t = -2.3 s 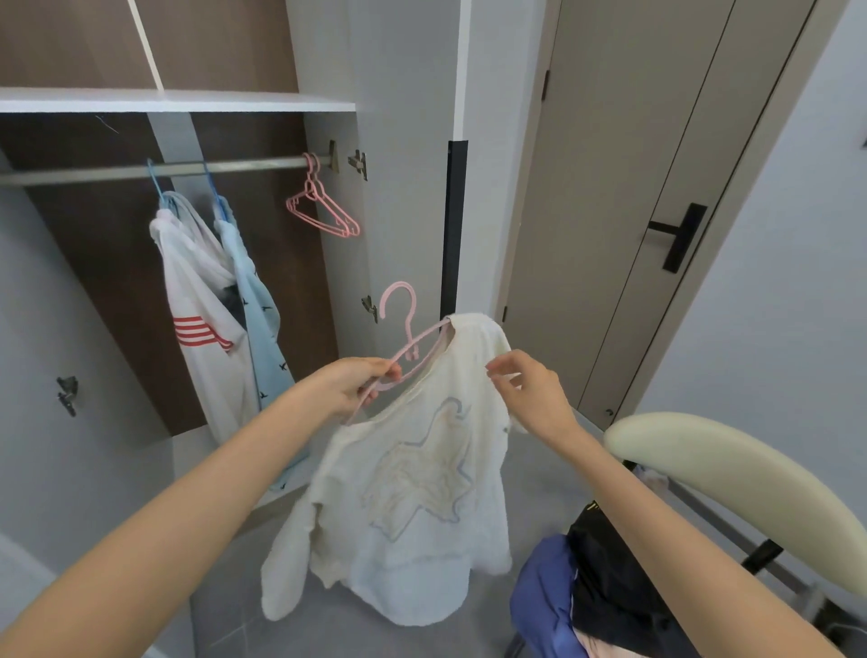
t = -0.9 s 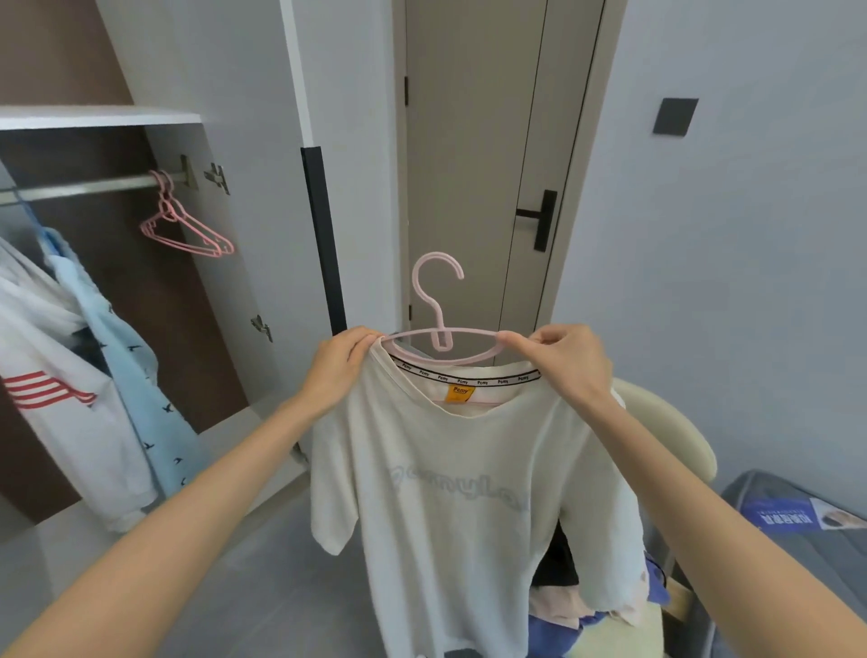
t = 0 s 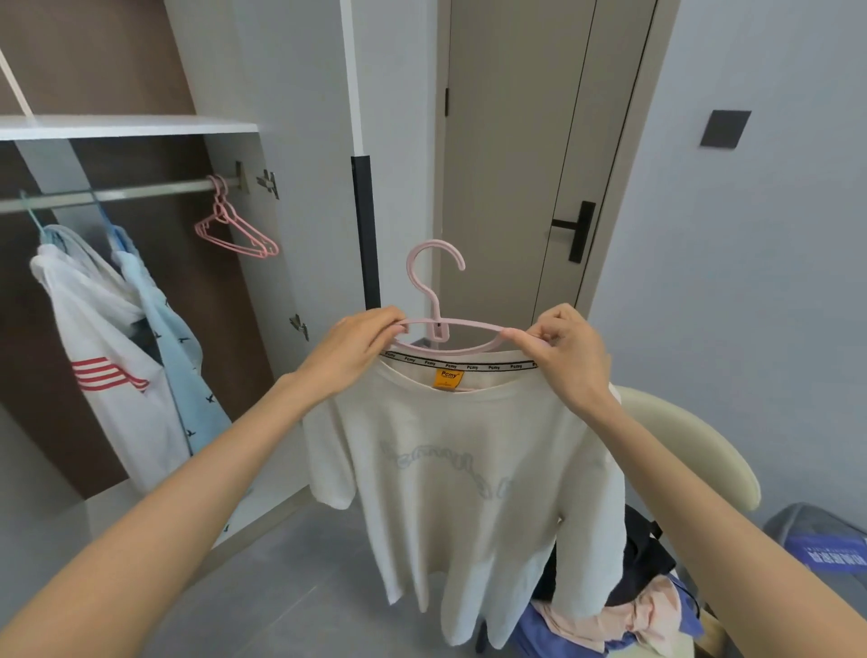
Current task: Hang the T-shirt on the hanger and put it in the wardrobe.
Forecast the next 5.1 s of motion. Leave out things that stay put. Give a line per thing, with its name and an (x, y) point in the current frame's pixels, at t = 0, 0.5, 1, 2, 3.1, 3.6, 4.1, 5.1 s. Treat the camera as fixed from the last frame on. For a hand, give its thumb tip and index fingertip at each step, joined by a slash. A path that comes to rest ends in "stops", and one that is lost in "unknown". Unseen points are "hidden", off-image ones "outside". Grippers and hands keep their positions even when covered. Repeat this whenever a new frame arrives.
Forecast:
white T-shirt: (454, 482) (393, 482) (378, 458) (319, 523) (378, 471) (387, 474) (373, 480) (372, 437)
pale pink hanger: (439, 326) (386, 317) (318, 317) (316, 375) (377, 328) (389, 323) (382, 314) (387, 287)
left hand: (404, 330)/(404, 335) (343, 317)/(346, 329) (266, 335)/(288, 326) (283, 378)/(295, 372) (230, 403)/(244, 369) (249, 398)/(254, 372) (223, 355)/(214, 364) (205, 360)/(215, 372)
right hand: (502, 327)/(526, 353) (539, 364)/(531, 369) (510, 337)/(497, 350) (409, 384)/(412, 392) (421, 321)/(422, 336) (435, 316)/(435, 329) (435, 309)/(438, 325) (438, 285)/(441, 306)

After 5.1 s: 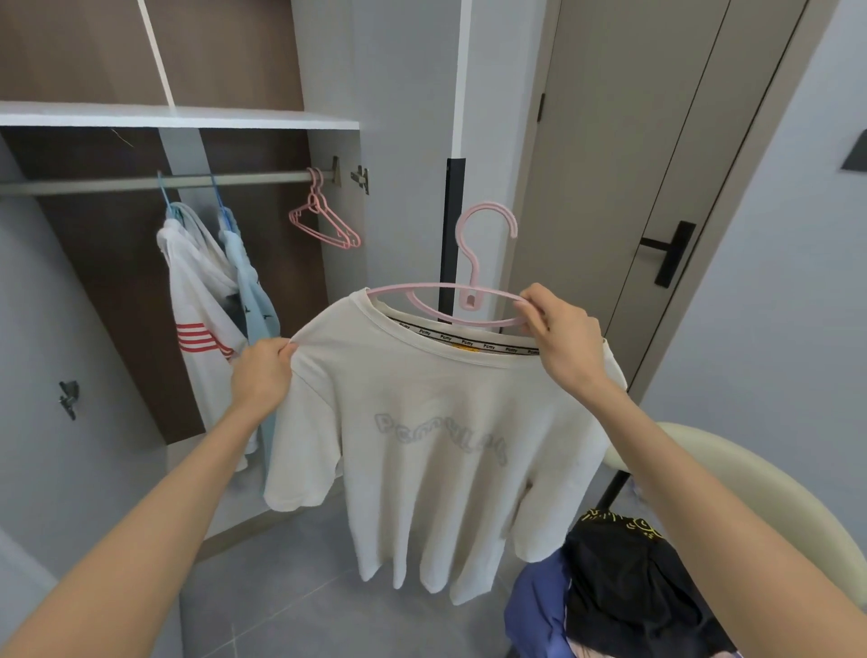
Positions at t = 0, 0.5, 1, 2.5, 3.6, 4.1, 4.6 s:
white T-shirt: (436, 441) (452, 495) (420, 496) (397, 532) (96, 503) (58, 366) (97, 293)
pale pink hanger: (471, 293) (448, 338) (451, 340) (398, 380) (67, 341) (34, 242) (58, 198)
left hand: (291, 341)/(297, 353) (413, 344)/(411, 359) (415, 343)/(407, 358) (372, 389)/(378, 405) (67, 365)/(83, 370) (30, 261)/(46, 262) (52, 215)/(67, 217)
right hand: (525, 297)/(525, 319) (492, 336)/(496, 349) (566, 359)/(580, 383) (502, 362)/(496, 373) (117, 353)/(85, 338) (69, 256)/(38, 248) (77, 218)/(57, 206)

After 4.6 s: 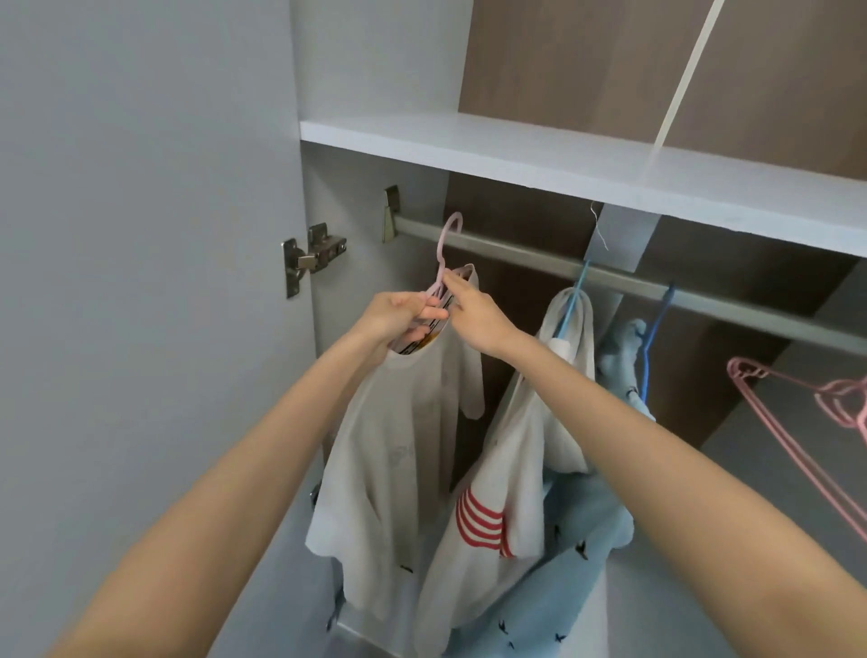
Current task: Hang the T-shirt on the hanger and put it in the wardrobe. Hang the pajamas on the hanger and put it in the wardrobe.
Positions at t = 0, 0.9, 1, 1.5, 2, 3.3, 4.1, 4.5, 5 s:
white T-shirt: (400, 441) (412, 420) (412, 419) (410, 423) (413, 414) (426, 400) stops
pale pink hanger: (439, 282) (461, 277) (461, 281) (457, 288) (459, 289) (447, 290) stops
white hoodie with red stripes: (508, 482) (508, 482) (508, 482) (497, 450) (483, 445) outside stops
teal hanger: (569, 309) (569, 309) (569, 309) (567, 291) (551, 287) (544, 355) stops
left hand: (422, 294)/(438, 301) (453, 291)/(439, 272) (457, 295)/(439, 268) (427, 321)/(429, 326) (436, 328)/(425, 301) outside unknown
right hand: (447, 307)/(438, 277) (500, 302)/(483, 290) (528, 298)/(515, 291) (537, 321)/(558, 295) (529, 320)/(548, 290) outside unknown

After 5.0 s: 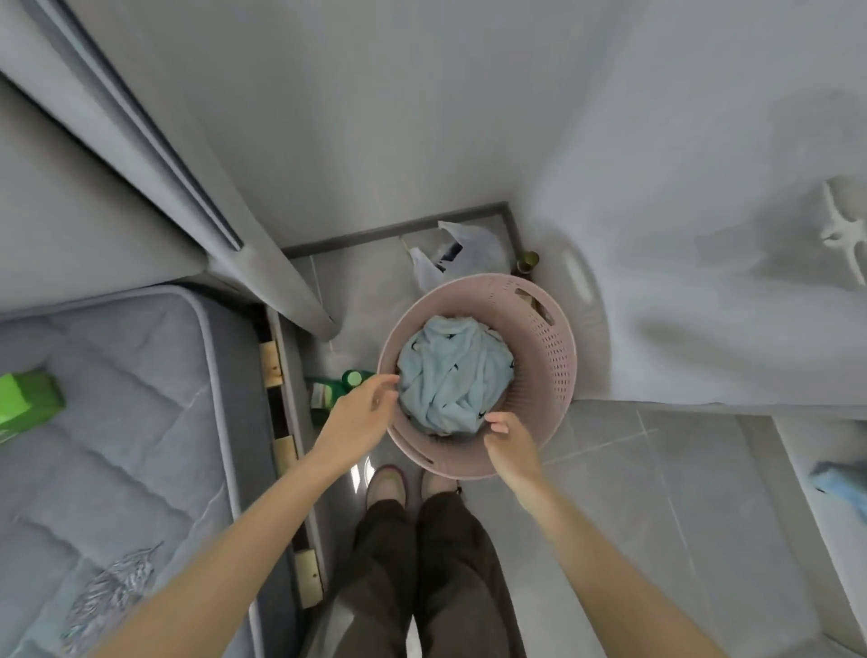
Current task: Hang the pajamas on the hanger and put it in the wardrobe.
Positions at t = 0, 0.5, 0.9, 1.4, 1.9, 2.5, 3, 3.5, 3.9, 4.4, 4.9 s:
light blue patterned pajama top: (454, 373) (455, 373) (457, 370) (460, 348) (587, 202) outside (859, 157) hidden hidden hidden hidden
left hand: (395, 386)/(403, 372) (397, 378)/(392, 345) (392, 373)/(385, 341) (427, 306)/(417, 240) outside unknown
right hand: (494, 439)/(485, 417) (456, 419)/(458, 400) (452, 400)/(448, 397) (512, 282)/(499, 278) unknown

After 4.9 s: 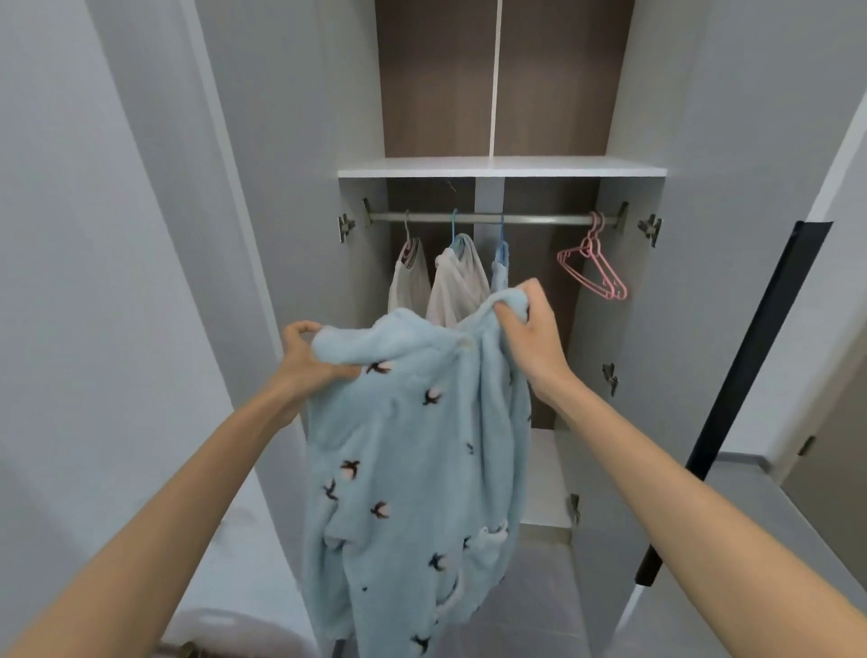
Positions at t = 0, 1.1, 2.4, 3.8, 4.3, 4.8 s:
light blue patterned pajama top: (417, 468) (491, 434) (522, 341) (529, 306) (529, 309) (515, 321)
left hand: (372, 367)/(327, 329) (466, 329)/(469, 335) (517, 278)/(514, 280) (530, 260)/(524, 267) (528, 260)/(522, 264) (524, 265)/(517, 270)
right hand: (499, 305)/(506, 311) (532, 390)/(548, 375) (573, 286)/(569, 293) (586, 264)/(591, 255) (596, 247)/(593, 244) (590, 243)/(597, 250)

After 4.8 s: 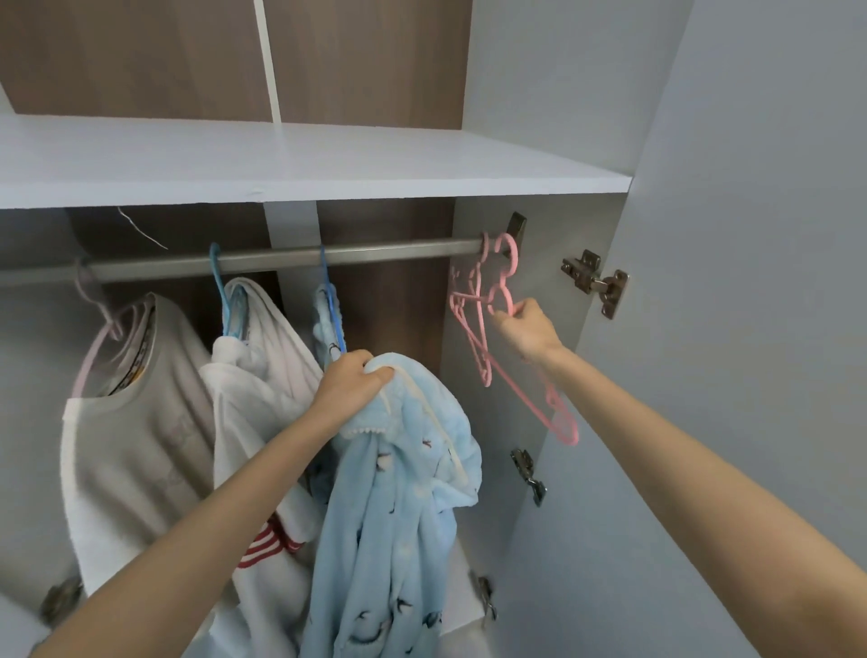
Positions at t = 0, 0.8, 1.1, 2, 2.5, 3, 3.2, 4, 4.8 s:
light blue patterned pajama top: (393, 502) outside outside hidden hidden hidden hidden hidden hidden
bright pink hanger: (509, 342) outside outside hidden hidden hidden hidden hidden hidden
left hand: (386, 367)/(374, 380) (437, 571)/(429, 579) outside unknown
right hand: (496, 307)/(508, 318) (720, 657)/outside outside unknown

